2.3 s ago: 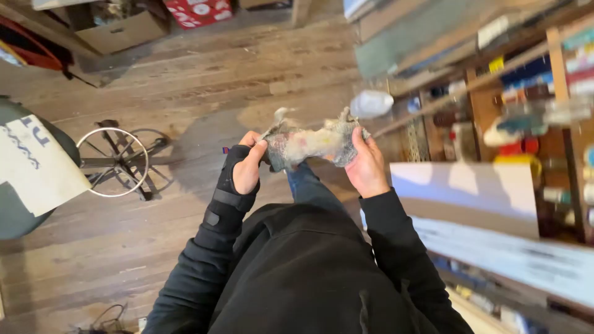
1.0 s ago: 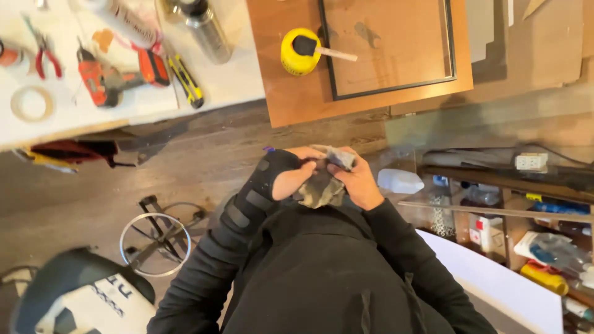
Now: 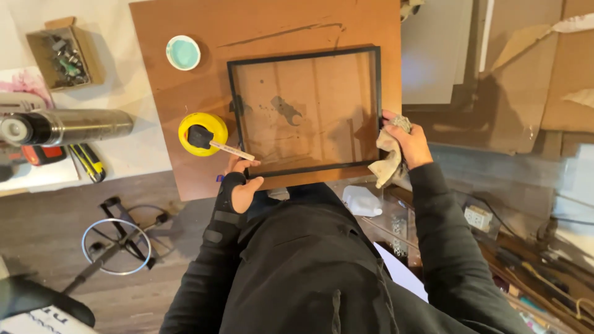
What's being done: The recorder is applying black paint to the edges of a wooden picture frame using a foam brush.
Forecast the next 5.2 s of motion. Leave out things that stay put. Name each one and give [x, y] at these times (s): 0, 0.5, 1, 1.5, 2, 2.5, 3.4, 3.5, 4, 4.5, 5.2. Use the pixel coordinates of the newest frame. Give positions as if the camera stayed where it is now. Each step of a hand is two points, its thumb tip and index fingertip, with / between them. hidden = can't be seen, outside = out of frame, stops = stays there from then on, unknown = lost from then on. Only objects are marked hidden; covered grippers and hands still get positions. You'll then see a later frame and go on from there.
stained grey rag: [390, 150] [408, 148] [354, 197] [286, 189] [235, 164] [200, 158] [186, 145] [186, 149] [184, 156] stops
black foam brush with wooden handle: [218, 145] [218, 145] [205, 162] [127, 174] [129, 182] [144, 170] [131, 160] [136, 163] [142, 165] [142, 166] [151, 162]
black picture frame with glass: [307, 111] [320, 109] [318, 120] stops
left hand: [261, 181]/[258, 166] [256, 195]/[254, 187] [213, 167]/[217, 162] [132, 173]/[137, 163] [130, 181]/[138, 173] [141, 170]/[148, 164] [136, 161]/[143, 155] [138, 161]/[146, 156] [143, 167]/[150, 160] [143, 166]/[151, 160] [149, 163]/[155, 155]
right hand: [389, 127]/[385, 114] [416, 119]/[406, 114] [364, 162]/[347, 168] [285, 164]/[278, 166] [233, 150]/[230, 135] [222, 117]/[194, 133] [196, 159]/[181, 137] [196, 163]/[179, 141] [197, 161]/[180, 149] stops

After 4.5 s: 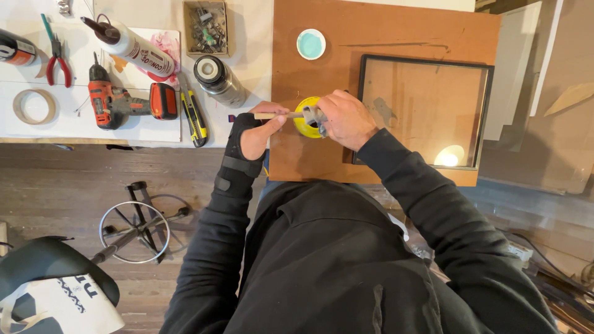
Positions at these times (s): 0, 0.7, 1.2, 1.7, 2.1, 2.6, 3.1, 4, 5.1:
stained grey rag: [314, 117] [313, 117] [315, 119] [314, 116] [315, 117] [316, 116] [317, 117] [358, 102] [352, 132]
black foam brush with wooden handle: [292, 115] [292, 114] [294, 116] [291, 114] [293, 114] [292, 115] [292, 116] [303, 109] [299, 118]
left hand: [281, 118]/[285, 115] [280, 118]/[283, 112] [282, 119]/[286, 115] [278, 117]/[281, 111] [281, 118]/[284, 112] [279, 118]/[282, 112] [278, 117]/[281, 111] [285, 97]/[288, 96] [279, 113]/[285, 110]
right hand: [325, 125]/[318, 109] [323, 126]/[316, 109] [326, 125]/[321, 112] [324, 124]/[319, 109] [329, 121]/[321, 112] [327, 122]/[316, 105] [323, 124]/[316, 106] [380, 93]/[366, 83] [374, 106]/[349, 101]

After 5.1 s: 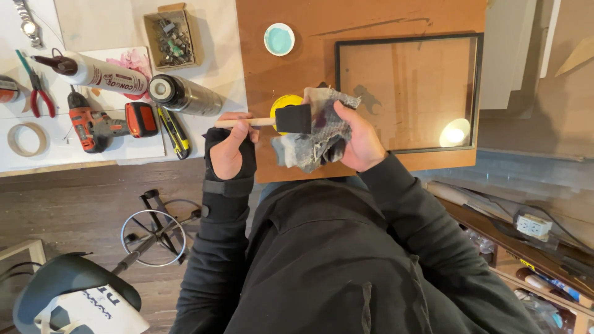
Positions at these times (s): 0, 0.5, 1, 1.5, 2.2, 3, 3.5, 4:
stained grey rag: [320, 132] [320, 134] [306, 140] [309, 135] [306, 142] [306, 150] [316, 140] [338, 91]
black foam brush with wooden handle: [267, 122] [271, 123] [267, 124] [248, 121] [272, 137] [269, 143] [244, 145] [241, 152]
left hand: [240, 122]/[247, 117] [249, 128]/[250, 120] [246, 127]/[248, 121] [222, 128]/[224, 121] [261, 139]/[265, 134] [255, 146]/[259, 141] [219, 149]/[225, 142] [216, 155]/[222, 148]
right hand: [339, 102]/[313, 99] [366, 88]/[309, 93] [313, 130]/[304, 113] [332, 109]/[310, 108] [315, 116]/[300, 116] [301, 144]/[294, 137] [353, 97]/[307, 113] [346, 82]/[344, 58]

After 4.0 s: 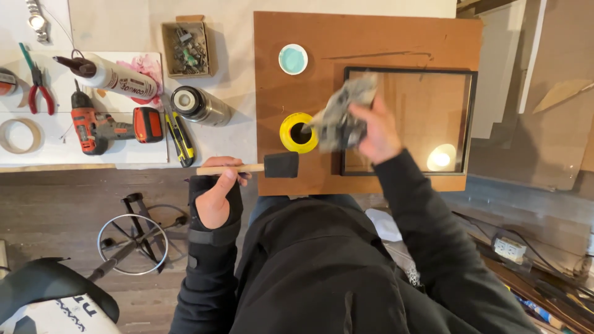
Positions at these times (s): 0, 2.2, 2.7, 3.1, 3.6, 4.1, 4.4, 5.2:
stained grey rag: [343, 113] [324, 43] stops
black foam brush with wooden handle: [252, 168] [292, 134] [286, 82] [297, 58] [294, 49] [290, 53] stops
open yellow plastic jar: [299, 133] [299, 133] [278, 100] [274, 78] [281, 84] stops
black paint bottle: [7, 82] hidden hidden hidden [103, 191] [253, 158] [297, 161] [306, 165]
small black bottle cap: hidden hidden hidden hidden [71, 220] [256, 162] [298, 158] [299, 162]
right hand: [354, 107]/[354, 83] [266, 163]/[277, 131] [266, 122]/[271, 86] [284, 88]/[282, 63] [306, 62]/[308, 55] [304, 135]/[300, 114] [291, 186]/[301, 135] [290, 185]/[297, 148]

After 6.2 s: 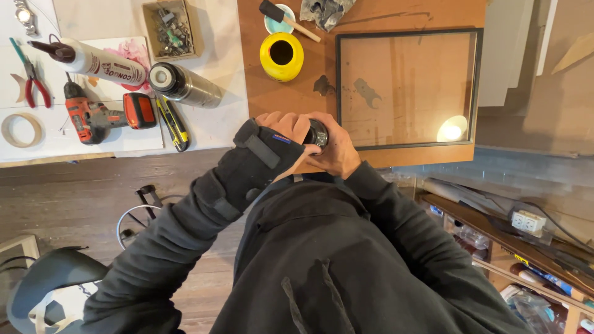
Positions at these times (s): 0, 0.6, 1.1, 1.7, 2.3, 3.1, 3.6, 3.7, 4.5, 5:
black foam brush with wooden handle: [289, 20] [289, 20] [289, 20] [289, 20] [289, 20] [289, 20] [289, 20] [289, 20] [291, 11] [338, 2]
black paint bottle: [316, 135] [317, 132] [317, 131] [318, 128] [317, 131] [317, 131] [303, 106] [303, 98] [303, 86] [303, 86]
small black bottle cap: [308, 134] [308, 131] [268, 131] [286, 127] [287, 130] [285, 131] [271, 127] [269, 127] [279, 116] [286, 114]
left hand: [314, 152]/[304, 124] [309, 146]/[307, 125] [272, 145]/[263, 120] [289, 143]/[284, 115] [291, 146]/[285, 118] [289, 147]/[283, 118] [275, 140]/[268, 115] [273, 141]/[267, 116] [278, 130]/[278, 107] [284, 128]/[285, 103]
right hand: [300, 155]/[309, 117] [302, 158]/[309, 115] [309, 151]/[316, 111] [317, 147]/[318, 107] [323, 146]/[319, 108] [318, 148]/[316, 110] [291, 123]/[299, 87] [289, 117]/[300, 80] [314, 35]/[314, 22] [339, 1]/outside

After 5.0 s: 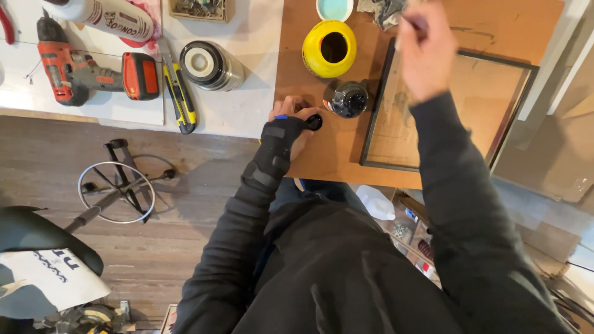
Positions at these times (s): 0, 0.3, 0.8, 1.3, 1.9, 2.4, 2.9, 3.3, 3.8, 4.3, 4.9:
black foam brush with wooden handle: [405, 20] [441, 117] [367, 172] [328, 156] [321, 155] [322, 154] [327, 156] [338, 169] [436, 214] [503, 240] [496, 183]
black picture frame with glass: [445, 111] [445, 111] [445, 111] [445, 111] [445, 111] [445, 111] [445, 111] [445, 111] [445, 111] [445, 111] [429, 116]
left hand: [307, 136]/[316, 111] [309, 135]/[317, 106] [288, 152]/[281, 156] [272, 198]/[275, 185] [260, 199]/[260, 182] [257, 197]/[257, 180] [255, 194]/[255, 179] [255, 195]/[257, 179] [269, 199]/[266, 193] [316, 182]/[313, 177] [342, 161]/[328, 142]
right hand: [406, 20]/[408, 16] [427, 146]/[424, 135] [373, 189]/[371, 183] [341, 167]/[337, 160] [332, 163]/[329, 155] [332, 164]/[330, 156] [345, 164]/[342, 156] [352, 177]/[347, 169] [423, 216]/[424, 209] [478, 224]/[480, 221] [480, 179]/[477, 167]

